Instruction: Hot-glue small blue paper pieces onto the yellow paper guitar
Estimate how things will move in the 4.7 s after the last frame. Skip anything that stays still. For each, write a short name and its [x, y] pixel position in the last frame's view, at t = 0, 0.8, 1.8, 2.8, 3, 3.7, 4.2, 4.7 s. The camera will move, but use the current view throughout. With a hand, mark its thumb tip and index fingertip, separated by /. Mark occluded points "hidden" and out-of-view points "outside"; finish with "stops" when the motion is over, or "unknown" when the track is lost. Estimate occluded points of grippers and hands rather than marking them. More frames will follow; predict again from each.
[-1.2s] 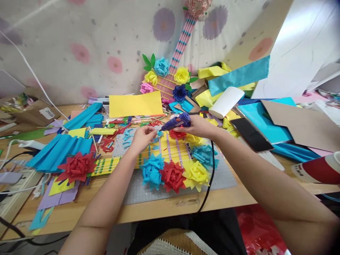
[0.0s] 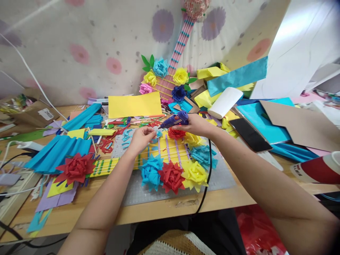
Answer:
dark blue hot glue gun: [176, 120] [198, 126] stops
left hand: [159, 132]/[155, 133] [154, 134]/[149, 131] [152, 148]/[150, 139] [155, 142]/[155, 139] [155, 143]/[155, 141] [152, 142]/[154, 140] [151, 141]/[154, 139] [165, 138]/[158, 132]
right hand: [173, 127]/[174, 125] [193, 131]/[197, 132] [151, 141]/[150, 137] [166, 136]/[163, 136] [163, 137]/[160, 137] [165, 137]/[165, 138] [165, 135]/[164, 136] [164, 134]/[165, 134]

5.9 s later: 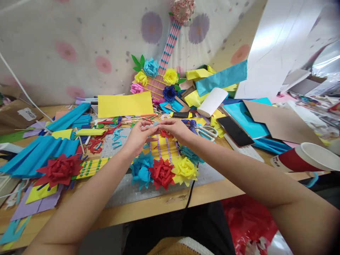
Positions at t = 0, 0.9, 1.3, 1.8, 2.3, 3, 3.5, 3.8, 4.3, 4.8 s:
small blue paper piece: [156, 125] [150, 132] [151, 133] [146, 139] [146, 139] [149, 140] [151, 134] [152, 133] [152, 133] [149, 136]
left hand: [160, 126]/[150, 124] [148, 138]/[146, 124] [149, 132]/[146, 120] [144, 131]/[143, 124] [141, 133]/[142, 127] [144, 136]/[145, 131] [151, 138]/[150, 131] [151, 136]/[150, 129] stops
right hand: [156, 127]/[157, 127] [154, 134]/[149, 122] [156, 131]/[152, 125] [156, 133]/[157, 132] [155, 135]/[153, 134] [154, 135]/[153, 136] [154, 135]/[153, 136] [155, 135]/[152, 136] stops

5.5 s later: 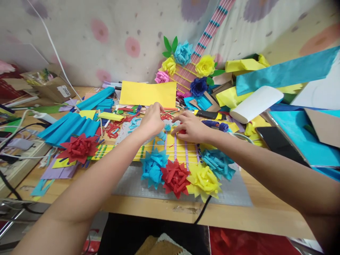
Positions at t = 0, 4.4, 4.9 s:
left hand: [157, 123]/[163, 113] [160, 140]/[156, 143] [155, 130]/[154, 132]
right hand: [177, 134]/[172, 135] [211, 133]/[209, 129] [199, 121]/[202, 115]

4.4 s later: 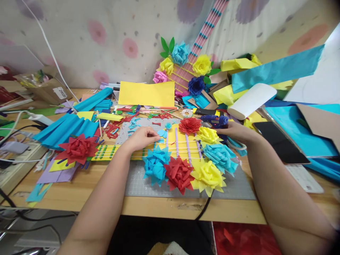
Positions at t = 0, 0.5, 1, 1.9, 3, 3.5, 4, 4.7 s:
dark blue hot glue gun: [215, 120] [214, 120] [215, 119] [183, 116] [179, 116] [188, 111] [198, 106] [216, 116]
small blue paper piece: hidden [156, 127] [156, 127] [160, 129] [160, 129] [160, 130] [158, 129] [149, 125]
left hand: [161, 138]/[157, 142] [155, 128]/[154, 131] [155, 128]/[153, 126] [159, 129]/[155, 129] [159, 130]/[156, 130] [159, 129]/[156, 129] [156, 129]/[153, 127] [150, 126]/[147, 124]
right hand: [210, 130]/[209, 127] [200, 117]/[202, 112] [210, 126]/[214, 127] [179, 128]/[179, 125] [175, 126]/[175, 123] unknown

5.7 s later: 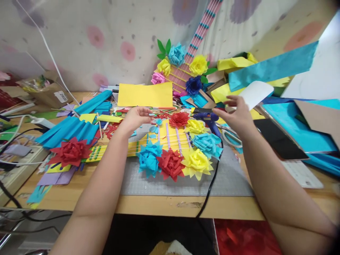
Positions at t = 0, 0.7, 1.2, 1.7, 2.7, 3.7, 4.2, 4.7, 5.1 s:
small blue paper piece: [151, 115] [158, 122] stops
left hand: [154, 120]/[153, 115] [156, 125]/[156, 125] [156, 125]/[157, 126] [153, 121]/[154, 122] [157, 125]/[159, 125] [156, 125]/[158, 123] [155, 124]/[156, 117] [155, 124]/[157, 117] [152, 121]/[151, 114]
right hand: [211, 110]/[222, 99] [162, 120]/[161, 120] [164, 118]/[163, 118] [169, 121]/[163, 123] [166, 121]/[156, 122] [169, 127]/[161, 128] [168, 127]/[160, 126] [168, 126]/[160, 126] [172, 123]/[165, 123]

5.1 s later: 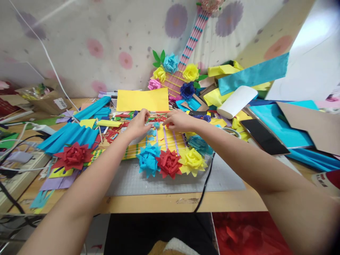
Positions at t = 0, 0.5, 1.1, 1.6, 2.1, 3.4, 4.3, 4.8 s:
left hand: [151, 125]/[150, 118] [150, 138]/[149, 138] [150, 137]/[147, 138] [151, 139]/[149, 139] [151, 137]/[149, 138] [150, 137]/[149, 139] stops
right hand: [169, 126]/[162, 126] [184, 122]/[181, 124] [184, 122]/[182, 124] [181, 125]/[179, 127] [181, 125]/[178, 128] [161, 134]/[158, 136] [155, 136]/[154, 138] [155, 136]/[154, 137]

